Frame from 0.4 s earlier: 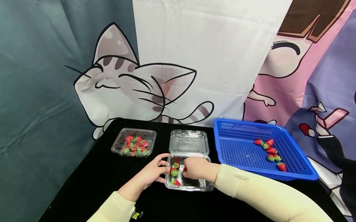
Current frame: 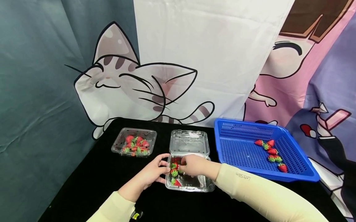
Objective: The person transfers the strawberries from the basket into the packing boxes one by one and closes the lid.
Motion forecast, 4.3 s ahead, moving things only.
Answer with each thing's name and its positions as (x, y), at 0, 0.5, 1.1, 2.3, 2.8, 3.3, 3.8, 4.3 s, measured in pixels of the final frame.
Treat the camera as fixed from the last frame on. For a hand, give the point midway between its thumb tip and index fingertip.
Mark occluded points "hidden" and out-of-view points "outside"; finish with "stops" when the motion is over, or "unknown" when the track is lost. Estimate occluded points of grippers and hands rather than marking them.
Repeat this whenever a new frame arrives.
red strawberry: (259, 143) (259, 143) (259, 143) hidden (258, 143) (252, 138) (247, 133) (232, 133)
right hand: (180, 170) (181, 163) (204, 130) unknown

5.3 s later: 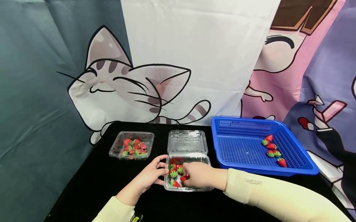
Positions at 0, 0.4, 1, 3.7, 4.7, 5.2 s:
red strawberry: (271, 147) (271, 147) (271, 147) hidden hidden (231, 130)

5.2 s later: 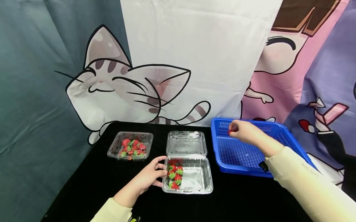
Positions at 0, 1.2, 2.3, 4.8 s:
red strawberry: (230, 131) (183, 186) stops
right hand: (230, 134) (185, 188) (191, 154) unknown

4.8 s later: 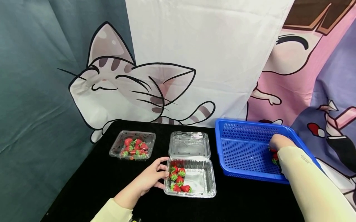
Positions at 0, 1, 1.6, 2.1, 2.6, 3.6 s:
red strawberry: hidden hidden (242, 127) (216, 151) (197, 178) (191, 184)

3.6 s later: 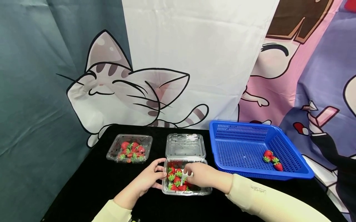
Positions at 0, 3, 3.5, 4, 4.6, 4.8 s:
red strawberry: (268, 154) hidden hidden hidden (236, 128) (221, 139)

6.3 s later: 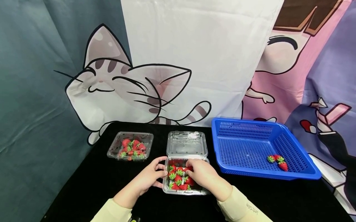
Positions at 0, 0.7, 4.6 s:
red strawberry: (273, 158) (273, 158) (260, 142)
right hand: (186, 172) (184, 170) (260, 144)

